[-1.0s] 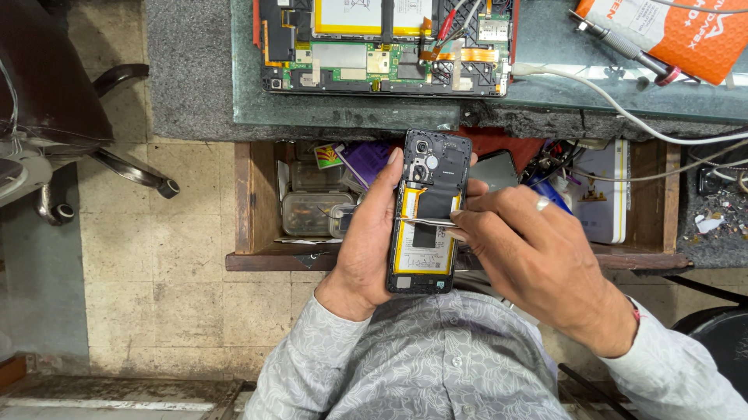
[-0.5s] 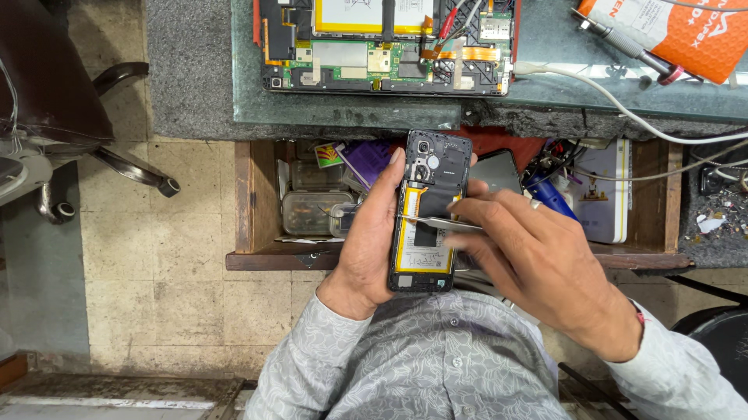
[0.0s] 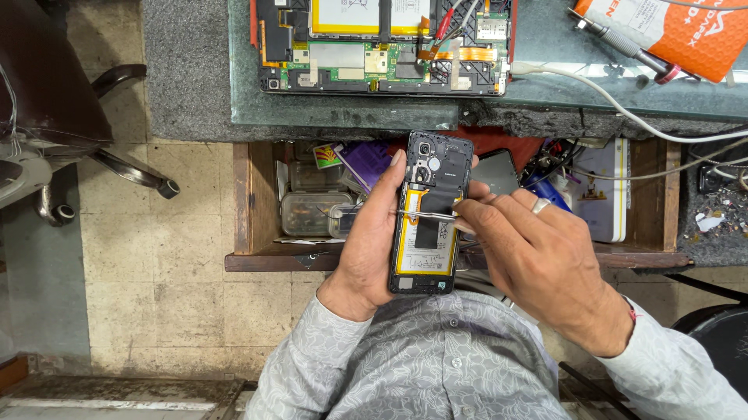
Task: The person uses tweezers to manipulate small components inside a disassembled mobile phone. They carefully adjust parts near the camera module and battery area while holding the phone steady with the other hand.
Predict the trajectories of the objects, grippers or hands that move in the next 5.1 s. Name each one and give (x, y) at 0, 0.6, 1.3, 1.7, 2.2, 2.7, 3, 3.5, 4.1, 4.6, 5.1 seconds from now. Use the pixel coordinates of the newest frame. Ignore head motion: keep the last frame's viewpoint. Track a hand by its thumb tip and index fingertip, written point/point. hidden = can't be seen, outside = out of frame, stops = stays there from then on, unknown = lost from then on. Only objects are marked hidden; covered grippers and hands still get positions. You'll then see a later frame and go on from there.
opened black smartphone: (430, 213) (428, 213) (429, 221) (430, 221) (431, 220) (431, 208) (423, 208) (422, 199) (417, 196) stops
metal tweezers: (446, 217) (456, 217) (620, 288) (674, 312) (655, 310) (589, 280) (489, 322) (472, 277) (448, 270) (439, 269) (431, 267)
left hand: (396, 154)/(467, 157) (394, 153)/(465, 159) (393, 159)/(472, 164) (394, 161)/(473, 165) (396, 161)/(474, 163) (382, 160)/(463, 148) (374, 157)/(454, 140) (358, 163)/(441, 132) (349, 167)/(437, 136) (350, 169)/(431, 129) (347, 174)/(419, 126)
right hand: (474, 228)/(459, 204) (468, 236)/(457, 201) (727, 313)/(708, 308) (686, 312)/(666, 311) (635, 305)/(661, 297) (580, 293)/(561, 270) (493, 333)/(471, 313) (457, 280)/(456, 239) (438, 277)/(448, 256) (431, 280)/(448, 259) (423, 278)/(438, 260)

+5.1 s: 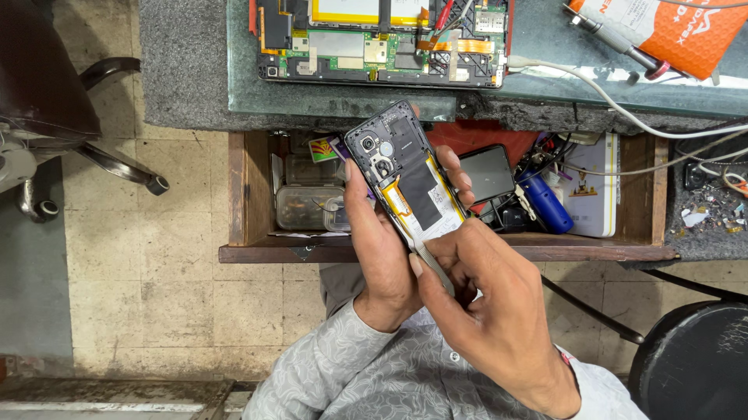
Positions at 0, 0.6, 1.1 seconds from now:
opened black smartphone: (410, 190) (416, 191) (442, 202)
metal tweezers: (428, 258) (429, 257) (451, 220)
left hand: (344, 165)/(417, 118) (349, 166)/(425, 119) (382, 154)/(470, 138)
right hand: (420, 269)/(435, 250) (419, 265)/(431, 242) (477, 226)/(462, 199)

